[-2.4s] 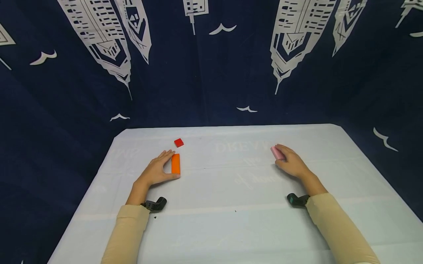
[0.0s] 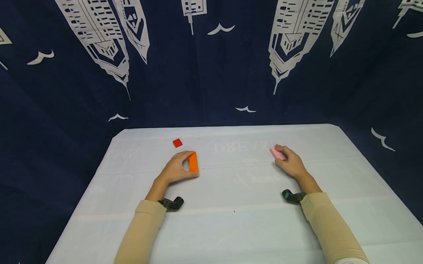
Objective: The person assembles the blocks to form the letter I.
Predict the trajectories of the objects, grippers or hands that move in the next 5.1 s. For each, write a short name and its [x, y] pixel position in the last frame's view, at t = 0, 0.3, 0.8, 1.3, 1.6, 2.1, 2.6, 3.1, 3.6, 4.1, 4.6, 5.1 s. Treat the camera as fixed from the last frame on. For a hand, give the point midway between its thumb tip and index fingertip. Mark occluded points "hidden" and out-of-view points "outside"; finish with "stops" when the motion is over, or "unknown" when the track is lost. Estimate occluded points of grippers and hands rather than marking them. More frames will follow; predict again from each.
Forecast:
orange rectangular block: [193, 163] [200, 162] [209, 162] [218, 163] [221, 165] stops
pink rectangular block: [278, 154] [278, 154] [278, 154] [278, 154] [278, 154] [278, 154] [279, 155] [276, 155] [267, 157] [254, 158] [245, 161] [236, 166]
left hand: [201, 163] [208, 162] [216, 163] [225, 164] [229, 164] [230, 165] [229, 161] [228, 161] unknown
right hand: [281, 154] [281, 153] [281, 154] [281, 154] [281, 153] [281, 154] [282, 155] [281, 156] [272, 158] [259, 159] [249, 163] [240, 167]

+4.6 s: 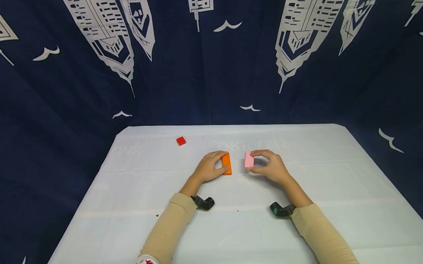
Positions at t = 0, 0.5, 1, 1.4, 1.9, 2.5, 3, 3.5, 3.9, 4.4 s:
pink rectangular block: [249, 161] [240, 165] [233, 172] [231, 178] [228, 183] stops
right hand: [253, 163] [244, 167] [238, 175] [235, 180] [232, 185] [232, 188] [233, 187] [233, 186] stops

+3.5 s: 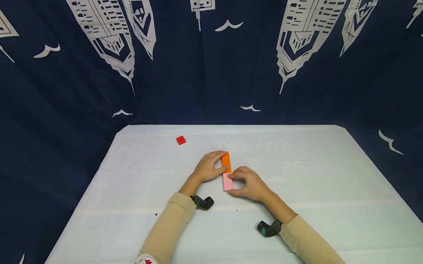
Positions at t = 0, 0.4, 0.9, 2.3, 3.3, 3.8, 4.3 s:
right hand: [232, 186] [232, 185] [232, 182] [232, 170] stops

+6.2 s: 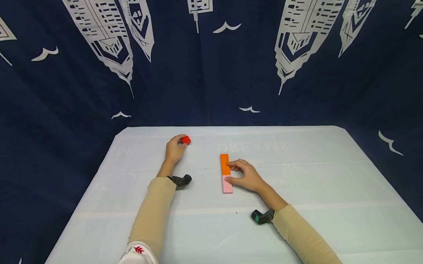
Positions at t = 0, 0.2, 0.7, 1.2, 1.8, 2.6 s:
small red square block: [186, 140] [190, 140] [199, 139] [206, 140] [215, 145] [222, 147]
left hand: [190, 140] [194, 139] [203, 139] [211, 139] [219, 144] [226, 147]

